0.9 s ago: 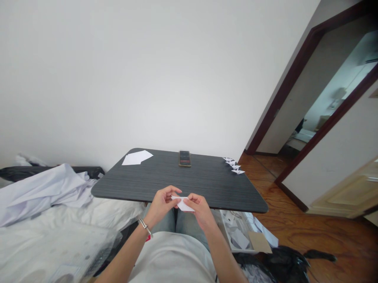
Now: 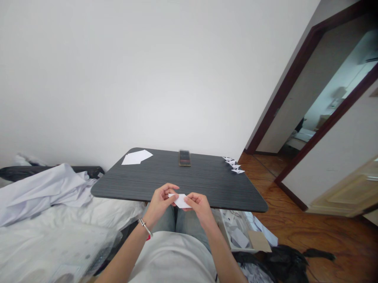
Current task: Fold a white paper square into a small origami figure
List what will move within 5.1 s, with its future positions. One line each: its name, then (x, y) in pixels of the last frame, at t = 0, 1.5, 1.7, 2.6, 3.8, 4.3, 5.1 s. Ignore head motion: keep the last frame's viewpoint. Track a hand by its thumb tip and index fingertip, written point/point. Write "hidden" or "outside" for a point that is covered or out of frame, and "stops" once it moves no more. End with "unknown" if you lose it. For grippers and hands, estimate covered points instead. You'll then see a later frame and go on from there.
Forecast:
partly folded white origami paper: (181, 201) (180, 196) (180, 193) (180, 197) (176, 195) (181, 192) (183, 199)
left hand: (180, 195)/(179, 189) (178, 192)/(174, 189) (179, 192)/(177, 192) (182, 196)/(177, 193) (177, 191)/(172, 181) (178, 192)/(178, 187) (181, 198)/(184, 198)

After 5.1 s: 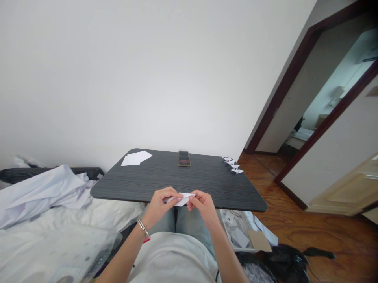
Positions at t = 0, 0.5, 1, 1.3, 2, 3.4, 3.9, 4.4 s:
left hand: (180, 199)/(183, 199) (181, 199)/(185, 200) (181, 200)/(184, 203) (179, 199)/(183, 202) (179, 199)/(183, 202) (179, 197)/(178, 199) (180, 198)/(179, 200) (180, 198)/(181, 191)

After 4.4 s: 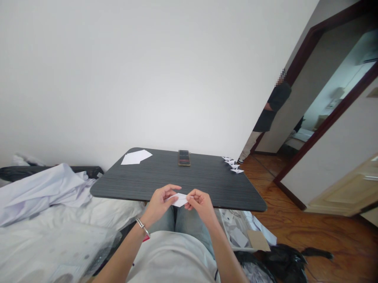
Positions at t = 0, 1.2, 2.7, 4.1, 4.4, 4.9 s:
left hand: (180, 198)/(181, 190) (178, 196)/(180, 187) (175, 192)/(175, 183) (179, 201)/(181, 201) (179, 201)/(180, 198) (179, 200)/(181, 195)

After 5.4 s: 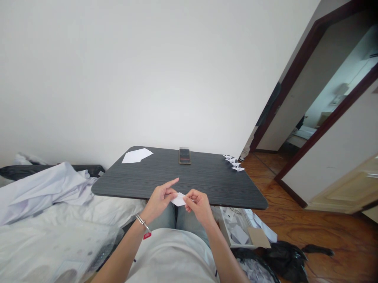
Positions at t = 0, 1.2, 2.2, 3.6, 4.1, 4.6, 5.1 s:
partly folded white origami paper: (179, 200) (179, 198) (180, 197) (186, 187) (183, 188) stops
left hand: (178, 194)/(179, 179) (175, 189)/(178, 175) (177, 190)/(177, 179) (179, 196)/(182, 187) (178, 194)/(181, 190) (179, 195)/(179, 195) (181, 197)/(179, 197)
right hand: (183, 197)/(185, 202) (185, 195)/(187, 200) (185, 195)/(186, 199) (194, 189)/(193, 193) (191, 190)/(190, 195) (189, 191)/(188, 188) (185, 197)/(184, 197)

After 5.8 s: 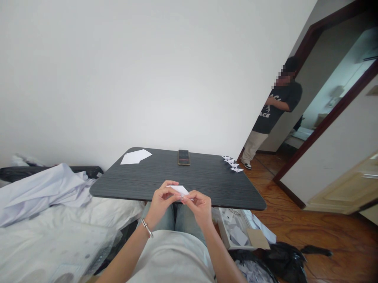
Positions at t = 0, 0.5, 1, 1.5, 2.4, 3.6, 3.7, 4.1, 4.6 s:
left hand: (180, 197)/(180, 198) (179, 194)/(177, 195) (176, 191)/(174, 194) (175, 191)/(174, 194) (176, 192)/(175, 195) stops

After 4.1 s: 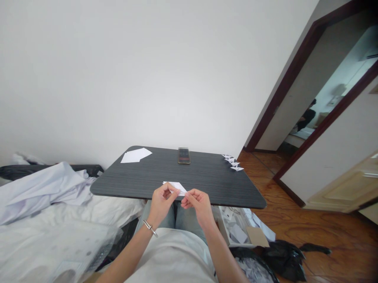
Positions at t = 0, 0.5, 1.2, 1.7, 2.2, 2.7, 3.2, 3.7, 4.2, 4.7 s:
left hand: (180, 191)/(177, 195) (179, 191)/(176, 194) (180, 192)/(176, 195) (178, 189)/(175, 192) (178, 189)/(174, 192) (177, 190)/(174, 193) (178, 190)/(174, 187) (178, 190)/(177, 193) (180, 194)/(181, 193) (180, 193)/(179, 195)

